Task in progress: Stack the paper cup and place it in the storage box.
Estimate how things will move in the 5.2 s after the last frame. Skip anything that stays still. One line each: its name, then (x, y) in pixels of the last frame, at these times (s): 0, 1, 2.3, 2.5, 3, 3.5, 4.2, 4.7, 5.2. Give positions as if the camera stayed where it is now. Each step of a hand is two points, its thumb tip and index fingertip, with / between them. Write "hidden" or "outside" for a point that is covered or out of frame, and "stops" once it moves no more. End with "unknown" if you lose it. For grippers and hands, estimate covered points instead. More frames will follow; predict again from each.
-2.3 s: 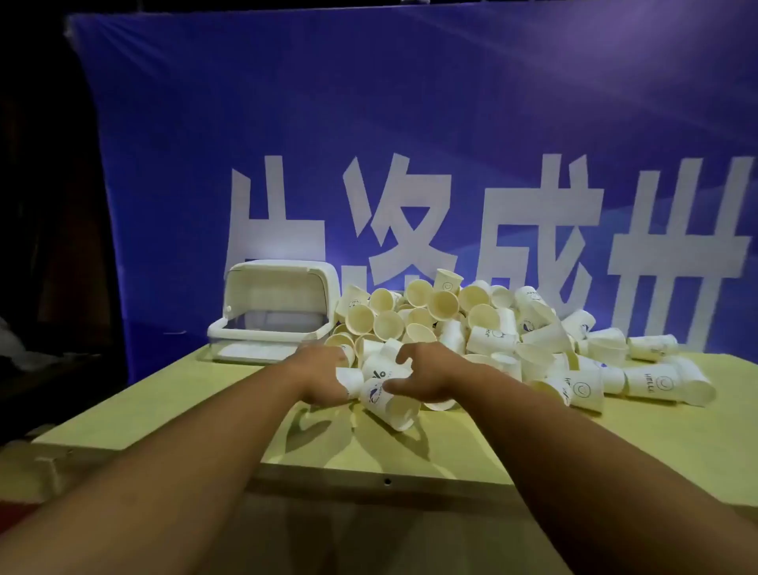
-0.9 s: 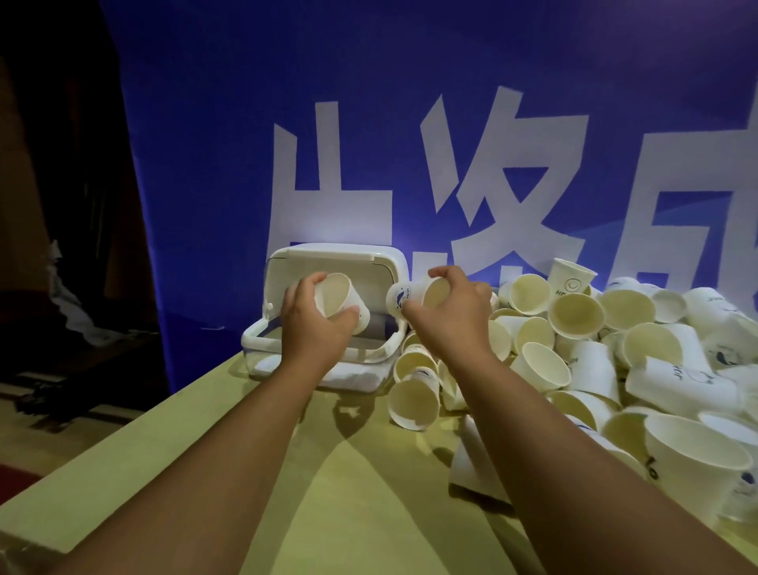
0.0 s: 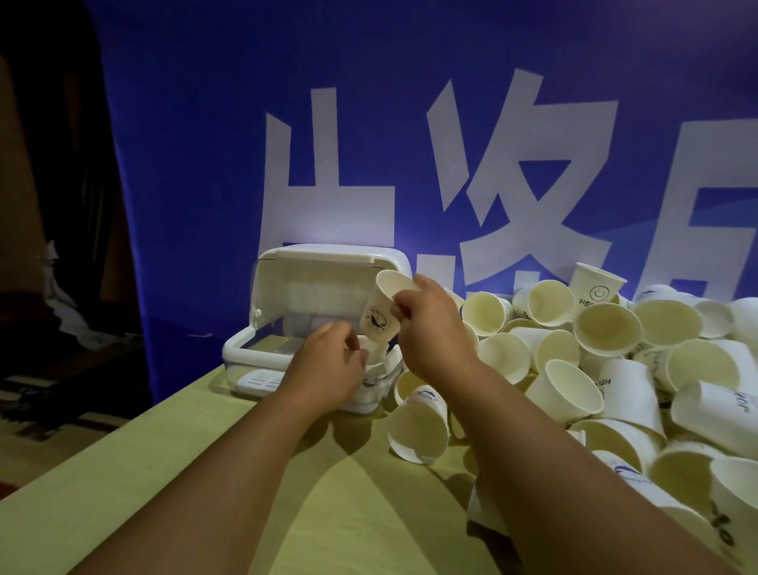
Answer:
paper cup with blue logo: (386, 305) (362, 350) (372, 343) (372, 343) (372, 343) (372, 343) hidden hidden hidden
paper cup with blue logo: (438, 311) (438, 311) (458, 306) (452, 292) (406, 273) (356, 306) (372, 354) hidden hidden
paper cup with percent sign: (606, 331) (606, 331) (644, 325) (605, 309) (502, 267) (414, 282) (374, 314) (366, 338) (364, 328)
left hand: (365, 345)/(360, 345) (355, 346)/(352, 332) (451, 312)/(465, 283) (444, 305)/(450, 276) (396, 271)/(394, 275) (349, 311)/(354, 318) (364, 347)/(365, 276) (353, 339)/(351, 325) (429, 318)/(433, 313)
right hand: (390, 316)/(386, 310) (374, 367)/(368, 348) (564, 329)/(579, 321) (572, 305)/(592, 295) (519, 262)/(525, 239) (428, 290)/(423, 288) (398, 336)/(386, 320) (390, 373)/(370, 336) (495, 299)/(493, 302)

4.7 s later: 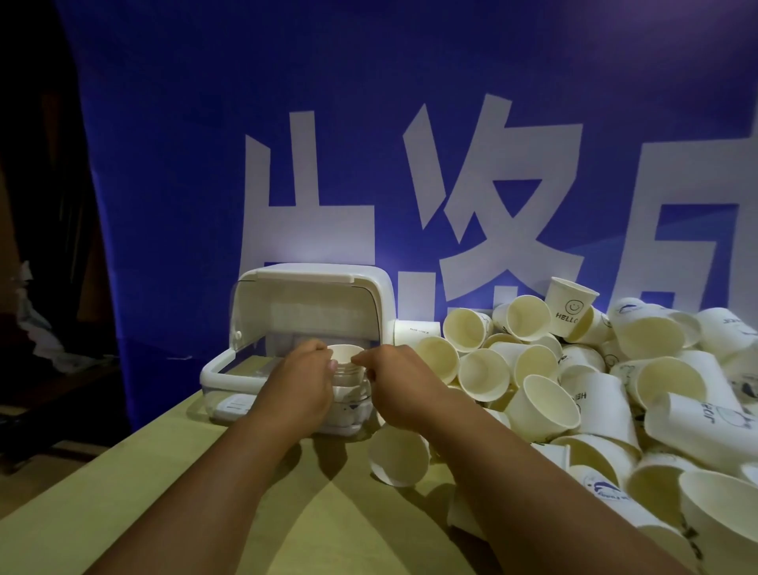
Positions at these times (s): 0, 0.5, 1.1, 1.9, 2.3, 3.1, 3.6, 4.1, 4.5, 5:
paper cup with small logo: (467, 328) (467, 328) (472, 328) (415, 283) (343, 290) (339, 357) hidden hidden hidden hidden
paper cup with percent sign: (525, 318) (525, 318) (525, 318) (542, 270) (448, 271) (365, 313) (347, 329) (348, 352) stops
left hand: (333, 360)/(331, 346) (407, 338)/(412, 333) (456, 322)/(459, 323) (394, 297)/(396, 271) (330, 324)/(328, 300) (337, 359)/(333, 344) (343, 347)/(343, 311) (334, 352)/(329, 325) (368, 355)/(368, 336) (525, 342)/(524, 317)
right hand: (370, 394)/(350, 357) (472, 317)/(470, 320) (520, 333)/(527, 340) (516, 318)/(525, 278) (459, 291)/(465, 275) (380, 317)/(382, 304) (373, 353)/(357, 325) (376, 393)/(356, 350) (415, 321)/(411, 319) (630, 323)/(643, 323)

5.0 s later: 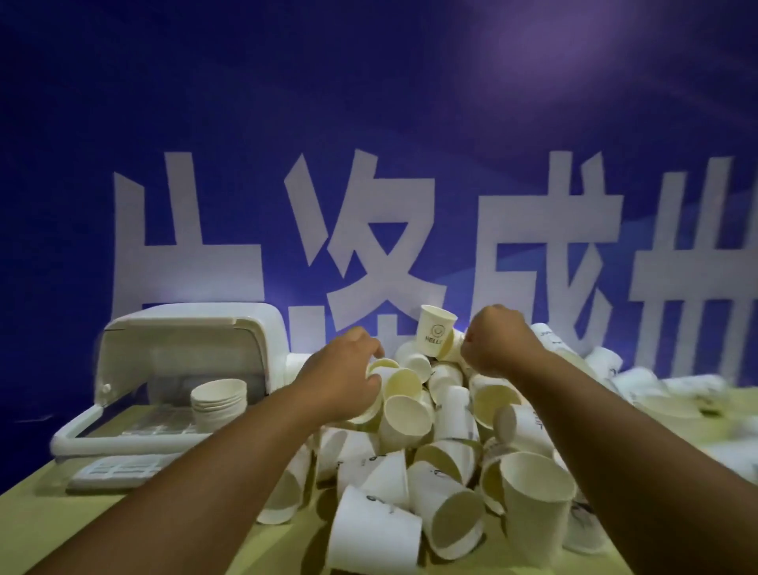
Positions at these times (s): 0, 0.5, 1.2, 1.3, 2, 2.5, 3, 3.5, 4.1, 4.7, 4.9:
HELLO smiley paper cup: (435, 330) (439, 327) (316, 324) (286, 332) (207, 383) (225, 407) hidden hidden hidden hidden hidden
paper cup with blue logo: (487, 347) (490, 345) (386, 320) (358, 323) (255, 328) (225, 366) (221, 391) (211, 392) stops
paper cup with black print: (316, 393) (316, 393) (316, 393) (316, 393) (316, 393) (316, 393) (316, 393) (316, 393) (313, 369) (221, 356) (198, 354)
paper cup with black lettering: (400, 384) (400, 384) (400, 384) (400, 384) (400, 384) (400, 384) (400, 384) (393, 379) (385, 372) (290, 325) (260, 335)
left hand: (385, 371)/(386, 348) (425, 352)/(438, 328) (287, 336)/(301, 334) (257, 351)/(269, 348) (206, 398)/(201, 395) (224, 407)/(201, 357) (209, 402)/(211, 374) (301, 395)/(313, 379) (291, 385)/(300, 345) (195, 371)/(207, 368) (170, 368)/(182, 369)
right hand: (465, 346)/(475, 345) (490, 371)/(495, 343) (401, 339)/(407, 322) (376, 338)/(379, 327) (276, 339)/(277, 327) (254, 383)/(245, 373) (236, 410)/(227, 380) (381, 373)/(394, 368) (393, 348)/(394, 340) (307, 330)/(317, 301) (282, 340)/(286, 323)

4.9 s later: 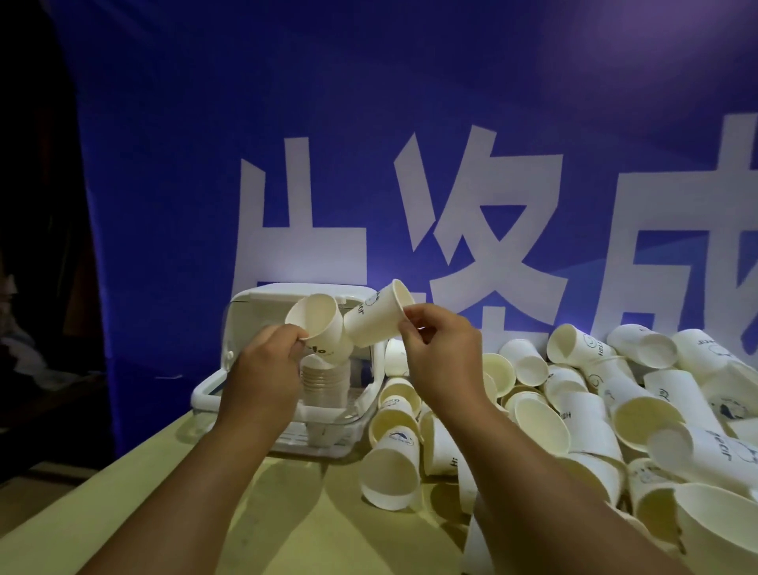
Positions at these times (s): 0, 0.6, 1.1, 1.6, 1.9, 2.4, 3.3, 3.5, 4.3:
paper cup with black print: (320, 328) (337, 374) hidden hidden hidden hidden hidden hidden hidden
paper cup with black lettering: (379, 314) (350, 326) (333, 364) (337, 355) stops
paper cup with blue whale logo: (398, 357) (398, 357) (398, 357) (398, 357) (398, 357) (428, 360) (375, 321) (331, 321) (308, 318)
white paper cup: (473, 391) (473, 391) (473, 391) (473, 391) (473, 391) (477, 367) (439, 325) (406, 313) (379, 313)
left hand: (295, 339)/(304, 342) (345, 382)/(325, 344) (343, 374)/(327, 338) (338, 377)/(328, 340) (384, 376)/(389, 374) (420, 377)/(437, 339) (391, 337)/(365, 284) (346, 344)/(308, 318) (321, 331)/(299, 322)
right hand: (403, 320)/(405, 304) (368, 340)/(359, 330) (360, 397)/(340, 362) (421, 359)/(422, 350) (472, 378)/(484, 368) (500, 374)/(501, 360) (461, 325)/(466, 321) (432, 313)/(433, 309) (402, 316)/(403, 306)

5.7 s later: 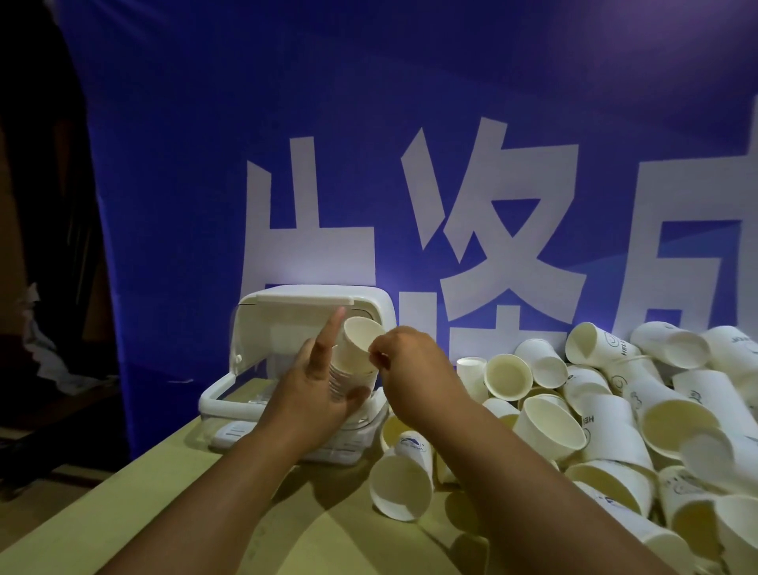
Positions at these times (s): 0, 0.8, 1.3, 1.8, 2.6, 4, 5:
white paper cup: (358, 345) (354, 358) (345, 357) (345, 357) (345, 357) hidden hidden
paper cup with blue whale logo: (541, 362) (541, 362) (541, 362) (549, 348) (463, 313) (329, 333) (342, 355)
paper cup with black print: (598, 346) (598, 346) (598, 346) (599, 341) (525, 304) (383, 279) (345, 324)
left hand: (371, 385)/(332, 307) (371, 378)/(364, 350) (514, 387)/(518, 355) (567, 372)/(569, 362) (474, 328)/(442, 287) (336, 347)/(324, 341) (363, 373)/(315, 305)
right hand: (378, 366)/(367, 353) (416, 354)/(416, 352) (610, 369)/(590, 346) (625, 375)/(605, 340) (536, 307)/(537, 299) (404, 287)/(407, 277) (366, 339)/(364, 309)

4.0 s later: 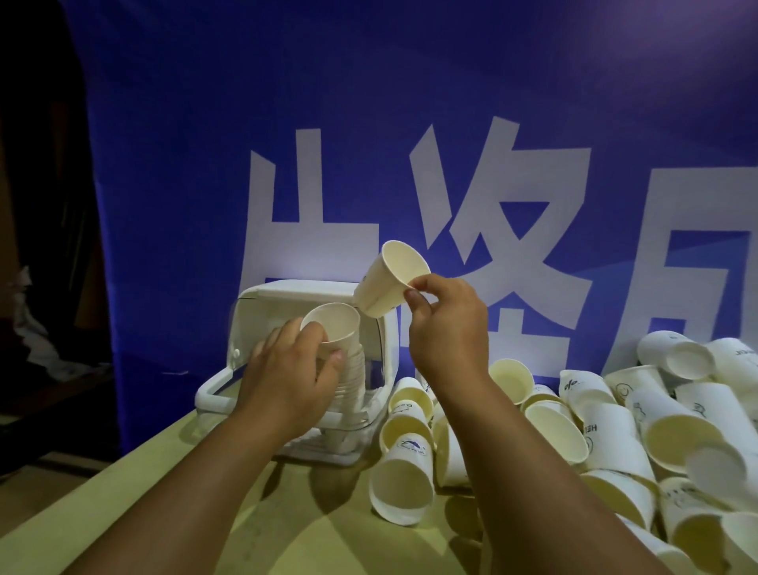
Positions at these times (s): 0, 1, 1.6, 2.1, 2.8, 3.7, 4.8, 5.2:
paper cup with blue whale logo: (332, 332) (345, 355) hidden hidden hidden hidden hidden hidden
paper cup with black print: (390, 279) (349, 323) (342, 349) (348, 348) (348, 348) (348, 348) hidden hidden
white printed paper cup: (554, 434) (554, 434) (554, 434) (554, 434) (543, 425) (352, 299) (349, 357) hidden
paper cup with bear drawing: (673, 432) (673, 432) (673, 432) (667, 414) (658, 390) (440, 311) (367, 316) (353, 346)
left hand: (339, 346)/(327, 340) (365, 373)/(319, 303) (343, 366)/(322, 341) (485, 404)/(477, 402) (555, 412)/(536, 388) (346, 334)/(342, 323) (367, 372)/(327, 319) (363, 371)/(340, 320)
right hand: (411, 288)/(414, 278) (370, 339)/(369, 309) (379, 358)/(379, 336) (552, 370)/(553, 372) (679, 414)/(680, 396) (460, 334)/(455, 320) (384, 328)/(379, 320) (373, 375)/(366, 335)

